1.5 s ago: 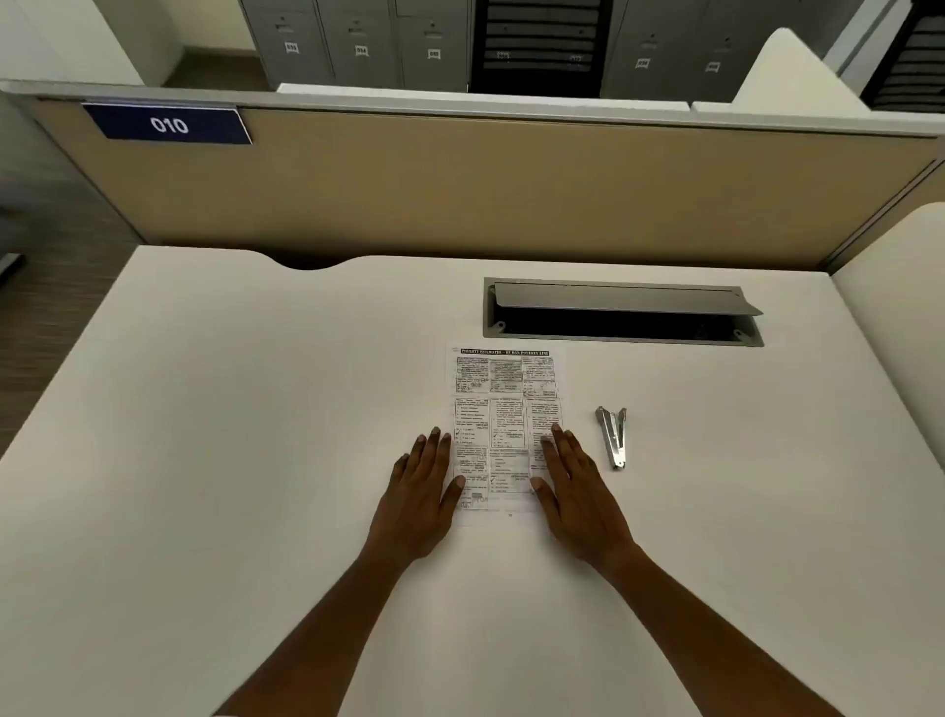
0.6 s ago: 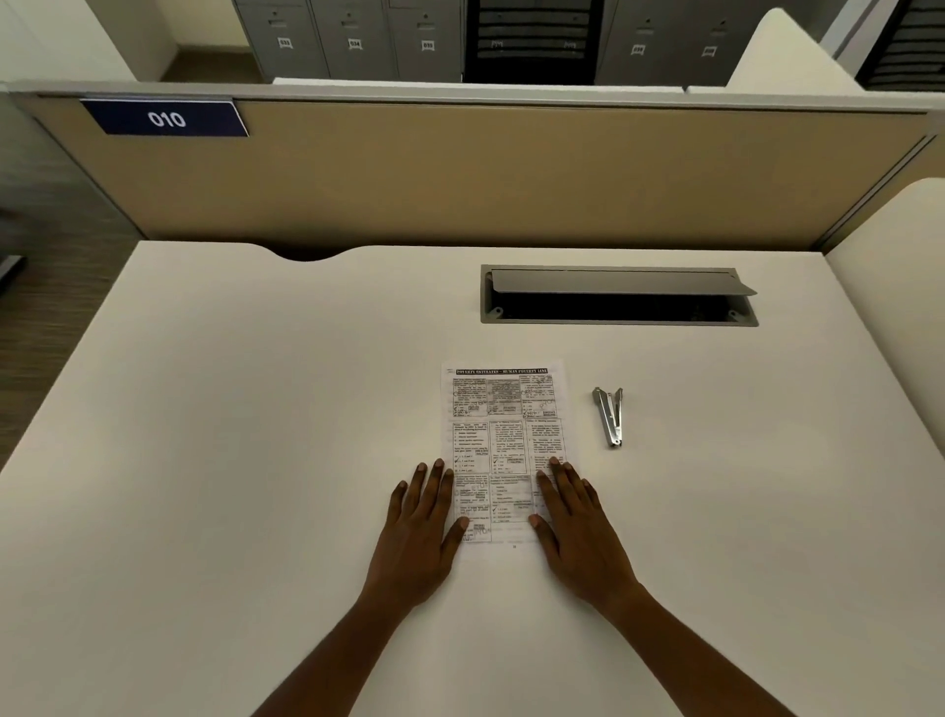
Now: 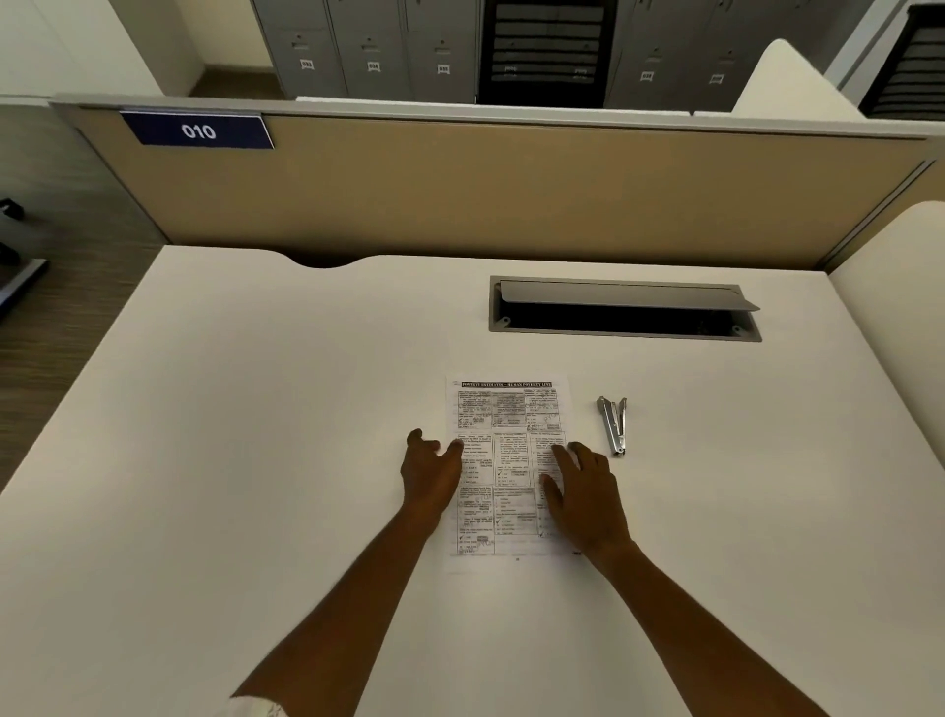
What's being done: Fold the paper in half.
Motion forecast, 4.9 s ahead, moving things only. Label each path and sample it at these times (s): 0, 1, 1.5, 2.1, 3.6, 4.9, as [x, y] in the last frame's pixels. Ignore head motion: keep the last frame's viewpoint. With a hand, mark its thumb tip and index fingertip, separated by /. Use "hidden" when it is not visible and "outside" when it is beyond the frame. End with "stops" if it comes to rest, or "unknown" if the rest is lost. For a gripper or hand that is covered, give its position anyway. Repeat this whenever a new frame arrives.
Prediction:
printed paper sheets: [509, 464] [511, 464] [519, 459] [514, 468] [521, 480] [516, 385]
left hand: [458, 440]/[419, 429] [464, 437]/[469, 434] [462, 434]/[470, 427] [445, 405]/[450, 400] [473, 439]/[475, 429] [463, 395]/[517, 390]
right hand: [548, 481]/[559, 453] [548, 482]/[562, 452] [571, 426]/[572, 417] [566, 433]/[566, 414] [574, 443]/[568, 431] [513, 445]/[527, 387]

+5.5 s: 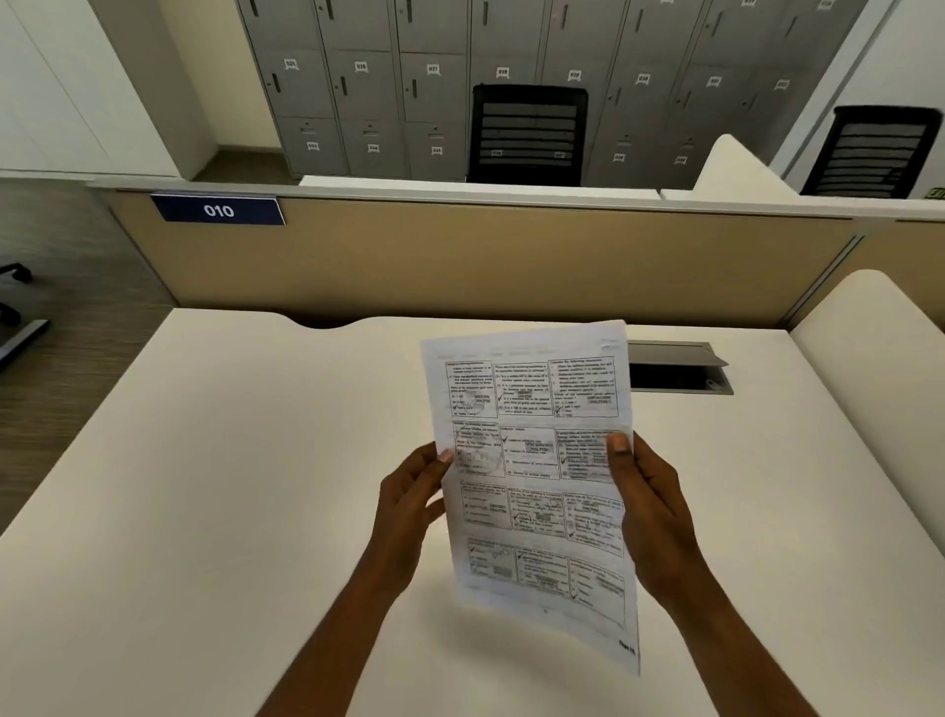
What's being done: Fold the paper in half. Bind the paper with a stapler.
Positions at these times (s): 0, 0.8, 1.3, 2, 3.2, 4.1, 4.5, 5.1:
printed paper sheets: [537, 480] [501, 517] [480, 537] [474, 553] [446, 531] [445, 531] [448, 531] [453, 538]
small silver stapler: [599, 469] [599, 469] [599, 469] [599, 469] [599, 469] [600, 471] [584, 482] [566, 524]
left hand: [452, 454]/[460, 443] [435, 484]/[438, 477] [433, 480]/[432, 475] [522, 564]/[492, 485] [518, 571]/[506, 506] [510, 558]/[493, 502] [517, 533]/[492, 471] [542, 523]/[551, 514]
right hand: [614, 435]/[579, 411] [576, 487]/[569, 485] [546, 518]/[545, 521] [537, 543]/[538, 544] [549, 563]/[553, 580] [600, 501]/[603, 510] [591, 512]/[591, 527] [564, 523]/[562, 517]

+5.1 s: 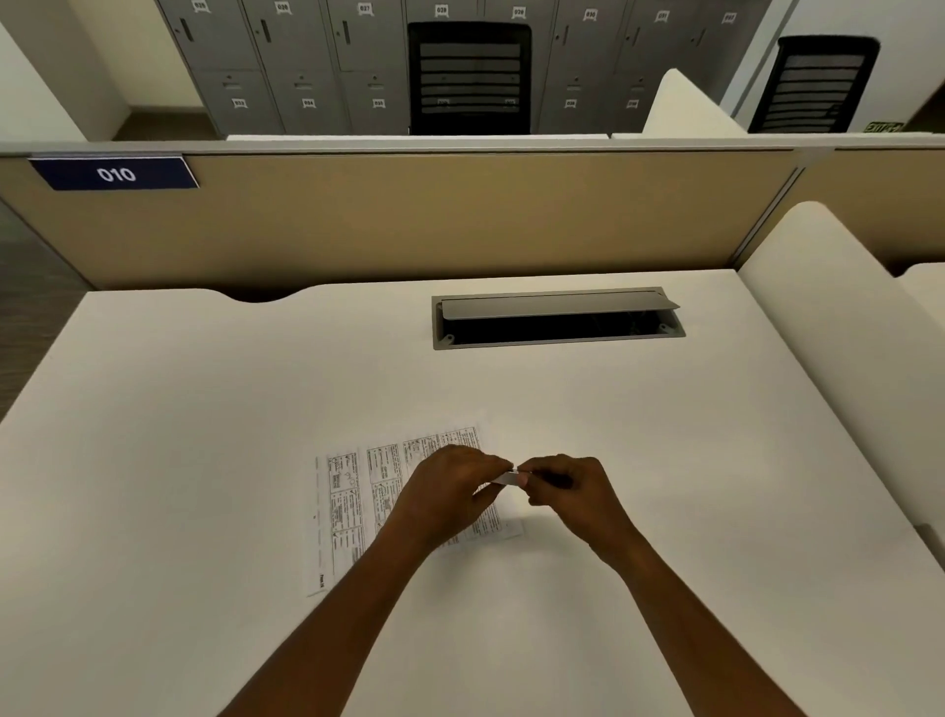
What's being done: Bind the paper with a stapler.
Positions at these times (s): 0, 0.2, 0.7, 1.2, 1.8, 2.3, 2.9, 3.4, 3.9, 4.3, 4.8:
small silver stapler: [514, 479] [510, 478] [521, 504] [530, 510] [547, 506] [537, 524] [532, 527] [525, 527] [525, 526] [527, 523] [516, 521]
left hand: [501, 479]/[509, 470] [504, 482]/[511, 470] [510, 490]/[505, 469] [516, 481]/[522, 477] [482, 486]/[484, 483] [507, 521]/[505, 481] stops
right hand: [522, 477]/[519, 471] [520, 478]/[519, 473] [523, 482]/[511, 480] [519, 496]/[507, 496] [544, 509]/[539, 503] [548, 526]/[533, 514] [544, 527]/[531, 520] [526, 530]/[517, 523] [523, 525]/[519, 518] [528, 519]/[518, 515] [513, 521]/[500, 513]

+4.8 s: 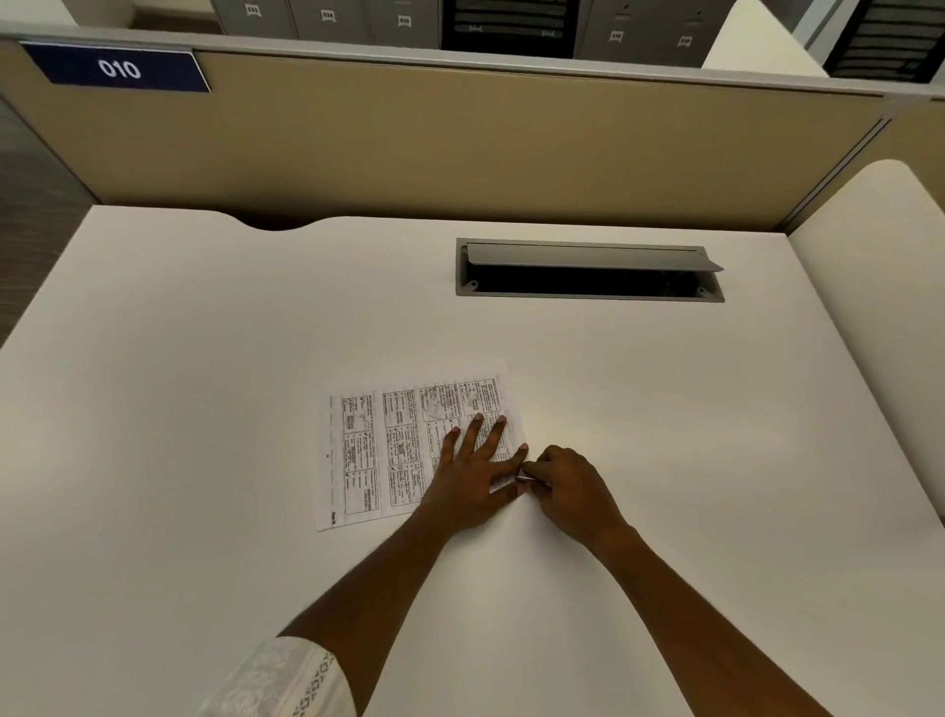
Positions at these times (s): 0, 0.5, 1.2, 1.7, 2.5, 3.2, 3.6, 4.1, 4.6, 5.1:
right hand: [529, 477]/[516, 468] [540, 479]/[531, 477] [542, 482]/[530, 473] [542, 482]/[530, 476] [544, 492]/[532, 484] [546, 484]/[538, 476] [539, 480]/[528, 470] [540, 474]/[535, 465] [538, 480]/[529, 471] [534, 479]/[530, 472]

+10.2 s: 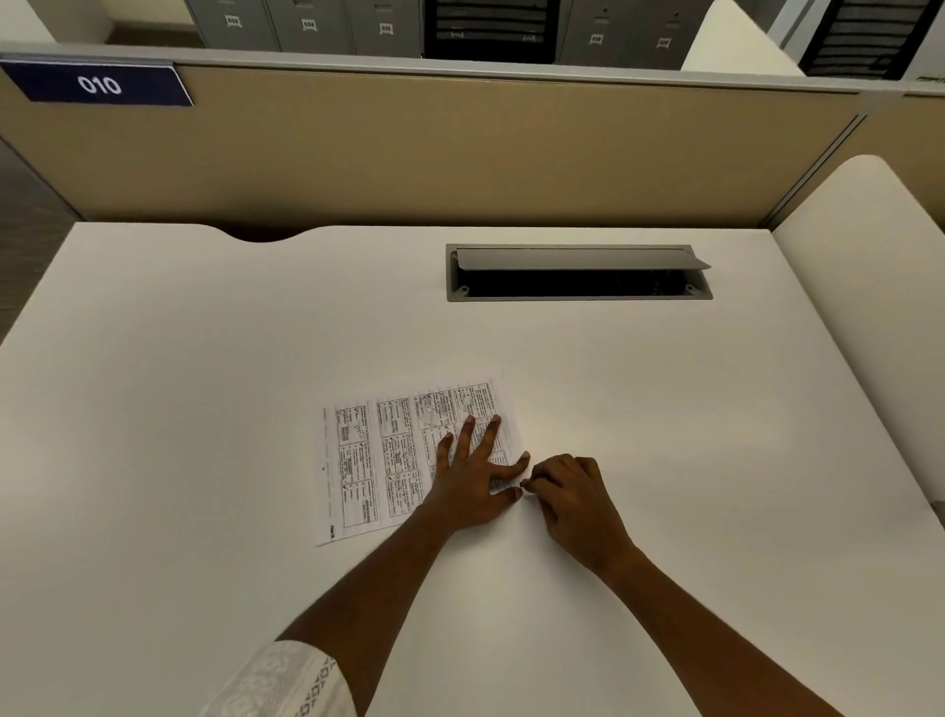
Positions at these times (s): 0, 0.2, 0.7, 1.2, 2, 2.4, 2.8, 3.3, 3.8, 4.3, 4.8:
small silver stapler: [533, 486] [534, 487] [541, 486] [542, 482] [546, 479] [567, 467] [558, 447] [589, 443] [594, 386] [581, 380] [572, 358]
left hand: [519, 488]/[527, 457] [520, 489]/[527, 456] [516, 488]/[526, 454] [519, 487]/[526, 455] [519, 487]/[526, 456] [518, 476]/[508, 426] [535, 443]/[531, 413] [565, 440]/[570, 425] [584, 407]/[583, 396] [500, 424]/[485, 400] [498, 425]/[485, 390]
right hand: [541, 498]/[530, 491] [541, 499]/[530, 491] [546, 488]/[534, 480] [535, 485]/[526, 473] [528, 480]/[528, 470] [570, 469]/[555, 454] [564, 446]/[550, 438] [576, 447]/[576, 433] [570, 392]/[584, 393] [573, 396]/[578, 406] [561, 368]/[574, 381]

